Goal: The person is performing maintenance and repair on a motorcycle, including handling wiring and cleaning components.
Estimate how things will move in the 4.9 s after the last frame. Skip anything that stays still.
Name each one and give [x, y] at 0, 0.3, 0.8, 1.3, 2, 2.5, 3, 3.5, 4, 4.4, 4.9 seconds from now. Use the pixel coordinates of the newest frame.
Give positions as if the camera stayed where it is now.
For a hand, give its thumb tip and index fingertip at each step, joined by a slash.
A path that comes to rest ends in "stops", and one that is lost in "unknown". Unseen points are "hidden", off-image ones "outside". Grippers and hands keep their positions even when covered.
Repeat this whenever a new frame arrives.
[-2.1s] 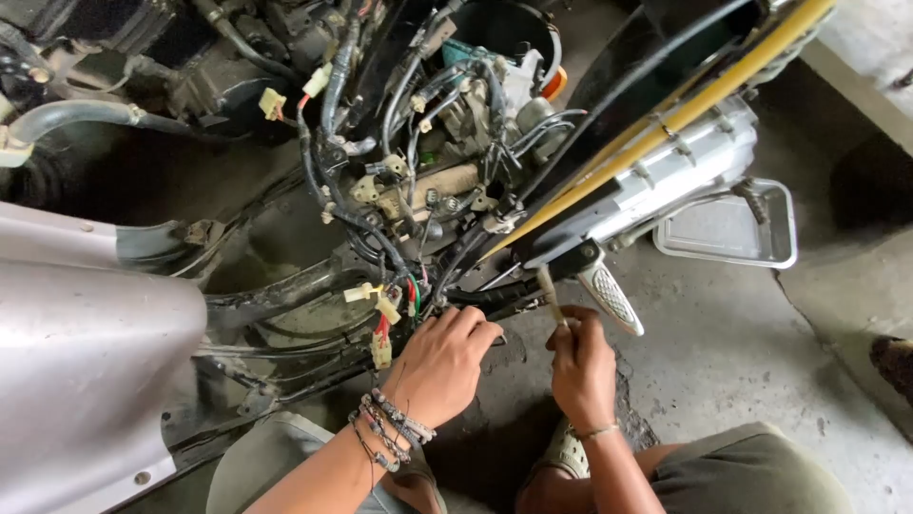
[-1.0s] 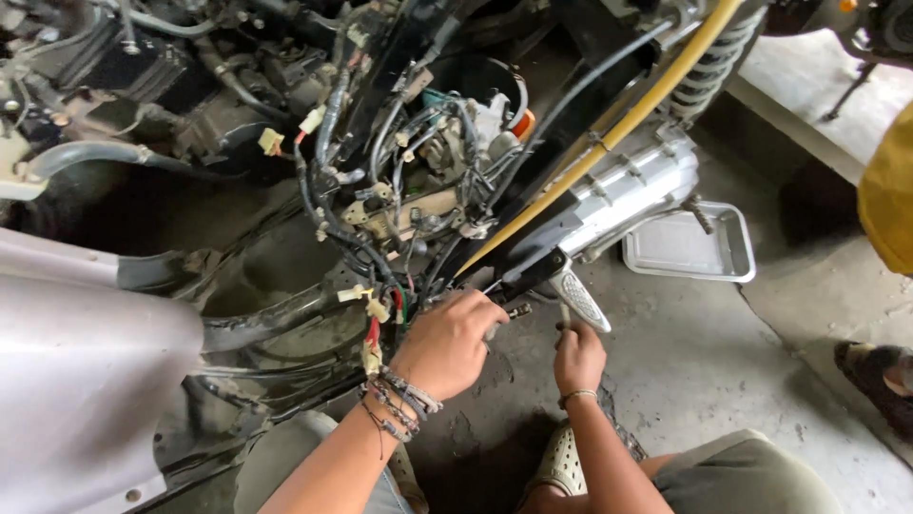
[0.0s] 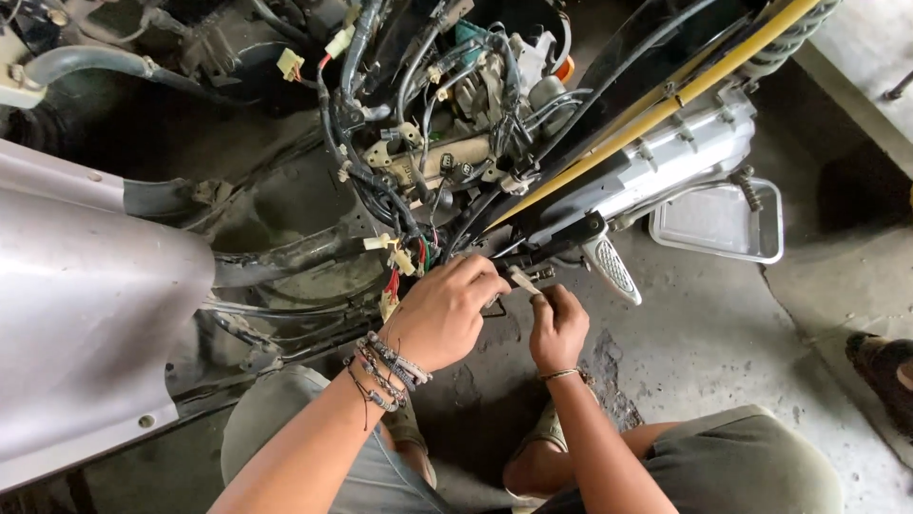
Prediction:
dirty white toothbrush: [534, 290] [551, 281] [566, 270] [562, 268] [544, 284] [536, 304] [542, 293] [539, 295] [525, 308] [584, 279] [652, 290]
dirty grey-brown rag: hidden hidden hidden hidden hidden [447, 321] [479, 314] [518, 306] [480, 298] [516, 286] [558, 295]
left hand: [463, 298]/[495, 297] [460, 304]/[489, 298] [465, 311]/[481, 313] [468, 315]/[483, 316] [466, 320]/[490, 316] [494, 366]/[505, 364] [511, 364]/[519, 367] [491, 304]/[520, 273] [479, 273]/[492, 247] [478, 271]/[489, 248] [479, 277]/[482, 247]
right hand: [537, 296]/[534, 302] [559, 292]/[551, 298] [572, 278]/[564, 284] [575, 271]/[560, 277] [554, 291]/[549, 308] [546, 308]/[549, 325] [555, 302]/[552, 316] [545, 307]/[524, 295] [495, 317]/[495, 312] [557, 297]/[558, 284] [604, 287]/[598, 284]

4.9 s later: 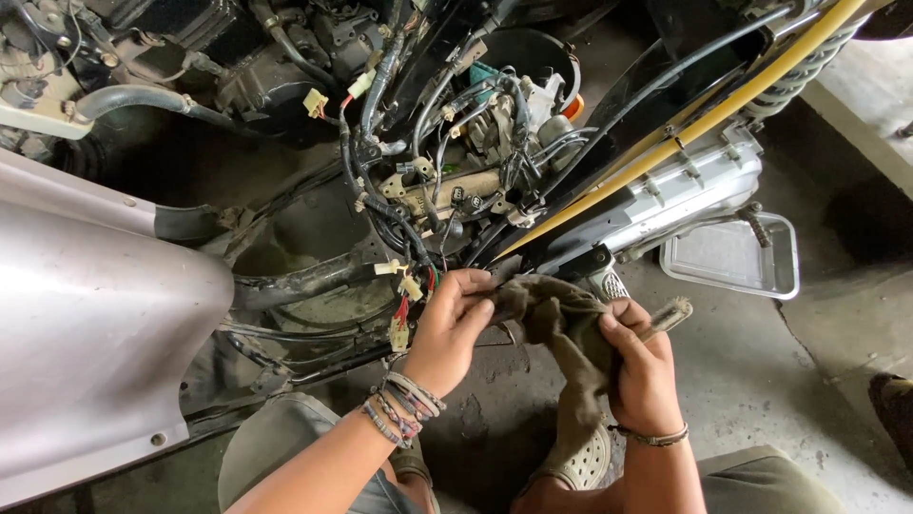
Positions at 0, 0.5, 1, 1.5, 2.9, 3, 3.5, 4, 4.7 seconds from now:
dirty white toothbrush: [655, 326] [634, 311] [631, 319] [675, 317] [553, 308] [566, 318] [571, 321] [582, 317] [575, 331]
dirty grey-brown rag: [564, 328] [554, 336] [554, 335] [575, 338] [518, 335] [528, 344] [524, 349] [541, 357] [539, 371]
left hand: [487, 309]/[491, 281] [511, 332]/[511, 329] [494, 313]/[496, 307] [496, 363]/[497, 333] [441, 329]/[519, 284] [445, 337]/[533, 288] [437, 338]/[535, 289] [423, 334]/[529, 288] [459, 356]/[557, 313]
right hand: [608, 322]/[602, 319] [602, 323]/[599, 323] [596, 321]/[596, 325] [639, 311]/[629, 323] [511, 351]/[506, 351] [522, 345]/[513, 366] [516, 353]/[515, 338] [541, 340]/[532, 332] [533, 343]/[515, 343]

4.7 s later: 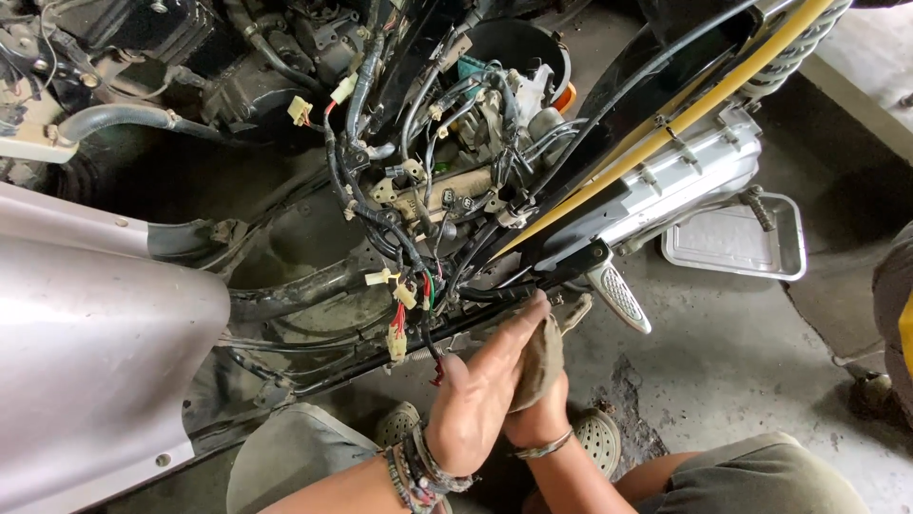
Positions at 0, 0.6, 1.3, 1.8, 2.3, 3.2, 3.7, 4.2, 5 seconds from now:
dirty white toothbrush: [572, 318] [595, 332] [620, 330] [662, 309] [618, 352] [616, 332] [601, 320] [623, 301] [597, 326]
dirty grey-brown rag: [538, 361] [558, 352] [565, 336] [596, 334] [560, 344] [559, 351] [547, 317] [577, 325] [544, 321]
left hand: [445, 356]/[547, 305] [496, 402]/[565, 311] [493, 396]/[563, 321] [440, 340]/[551, 316] [538, 422]/[583, 330] [525, 411]/[550, 325] [522, 414]/[529, 370] [519, 415]/[546, 343] [526, 428]/[525, 372]
right hand: [530, 333]/[513, 334] [548, 345]/[537, 341] [559, 345]/[557, 336] [579, 327]/[591, 310] [544, 345]/[547, 334] [536, 339]/[525, 341] [562, 321]/[545, 334] [572, 320]/[556, 315] [547, 323]/[536, 306]

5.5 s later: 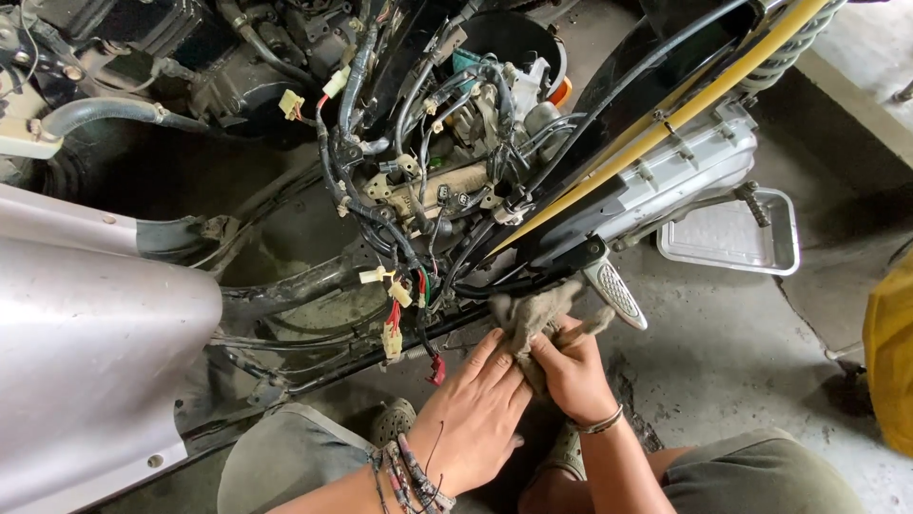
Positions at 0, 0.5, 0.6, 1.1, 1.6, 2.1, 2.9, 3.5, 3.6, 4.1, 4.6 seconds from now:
dirty white toothbrush: [582, 330] [554, 303] [541, 307] [543, 311] [702, 327] [671, 320] [698, 346] [672, 345] [669, 346] [721, 391] [629, 379]
dirty grey-brown rag: [534, 323] [524, 330] [523, 337] [531, 325] [627, 344] [617, 330] [672, 325] [561, 352] [545, 360] [580, 379] [518, 336]
left hand: [524, 435]/[521, 378] [526, 442]/[527, 387] [524, 448]/[532, 386] [526, 453]/[536, 394] [602, 458]/[609, 396] [596, 420]/[613, 349] [653, 348]/[671, 324] [520, 358]/[549, 313] [520, 352]/[539, 322] [574, 352]/[605, 342] [552, 350]/[564, 338]
right hand: [530, 336]/[523, 333] [516, 356]/[508, 347] [511, 352]/[513, 355] [519, 351]/[518, 348] [666, 313]/[624, 318] [644, 322]/[601, 316] [694, 330]/[655, 322] [638, 332]/[602, 304] [631, 334]/[592, 313] [748, 361]/[702, 318] [644, 348]/[592, 296]

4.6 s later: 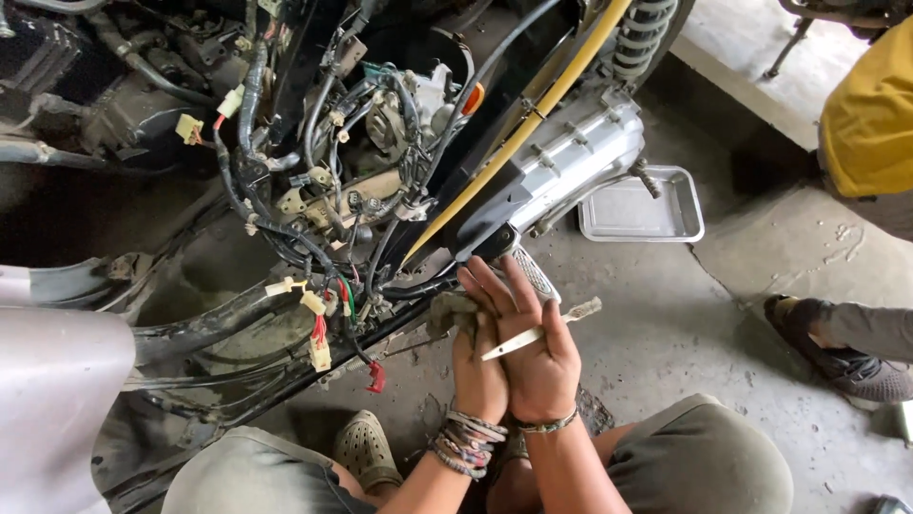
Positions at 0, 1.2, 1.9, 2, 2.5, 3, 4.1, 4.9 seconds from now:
dirty white toothbrush: [539, 331] [558, 327] [541, 347] [547, 342] [555, 322] [542, 335] [625, 333] [611, 338]
dirty grey-brown rag: [452, 313] [446, 285] [458, 302] [452, 297] [469, 313] [449, 284] [564, 308] [495, 317]
left hand: [484, 321]/[497, 309] [476, 324]/[491, 298] [489, 319]/[501, 311] [464, 316]/[477, 338] [454, 312]/[463, 323] [419, 298]/[460, 269] [565, 380]/[593, 327] [438, 300]/[502, 343]
right hand: [550, 301]/[499, 260] [571, 291]/[515, 266] [554, 311]/[493, 319] [559, 303]/[496, 303] [583, 290]/[505, 267] [562, 299]/[472, 287] [649, 297]/[595, 290] [639, 314]/[570, 277]

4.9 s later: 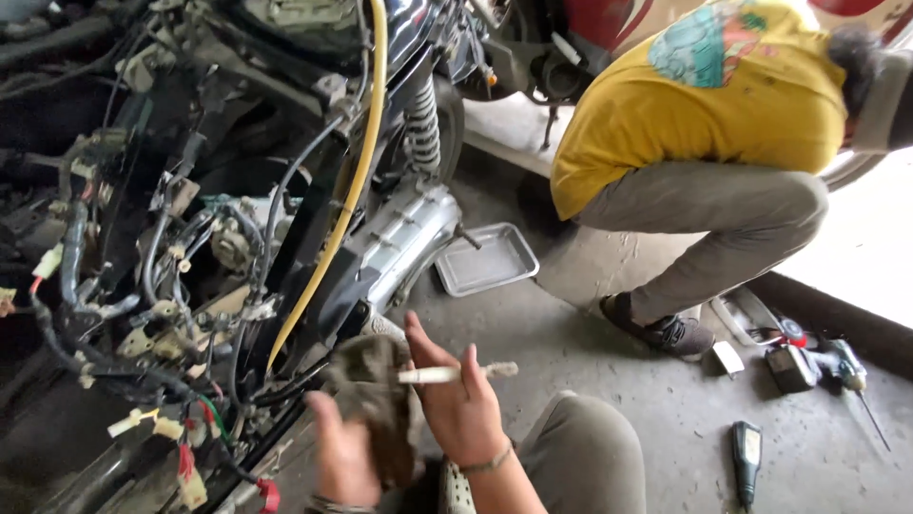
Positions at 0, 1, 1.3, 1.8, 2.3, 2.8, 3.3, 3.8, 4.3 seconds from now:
dirty white toothbrush: [455, 374] [413, 385] [427, 387] [395, 418] [424, 396] [431, 382] [423, 385] [391, 377] [381, 387]
dirty grey-brown rag: [374, 395] [359, 395] [299, 395] [283, 403] [276, 400] [324, 391] [300, 416] [50, 401] [30, 418]
left hand: [315, 399]/[387, 418] [327, 409]/[358, 372] [232, 415]/[278, 340] [258, 443]/[272, 361] [230, 438]/[260, 353] [282, 408]/[328, 344] [346, 443]/[333, 449] [97, 420]/[45, 395] [8, 401]/[32, 369]
right hand: [470, 347]/[408, 335] [434, 360]/[373, 336] [452, 361]/[401, 350] [423, 387]/[359, 385] [430, 368]/[378, 361] [407, 384]/[376, 392] [435, 369]/[392, 375] [403, 394]/[383, 392] [392, 401]/[377, 411]

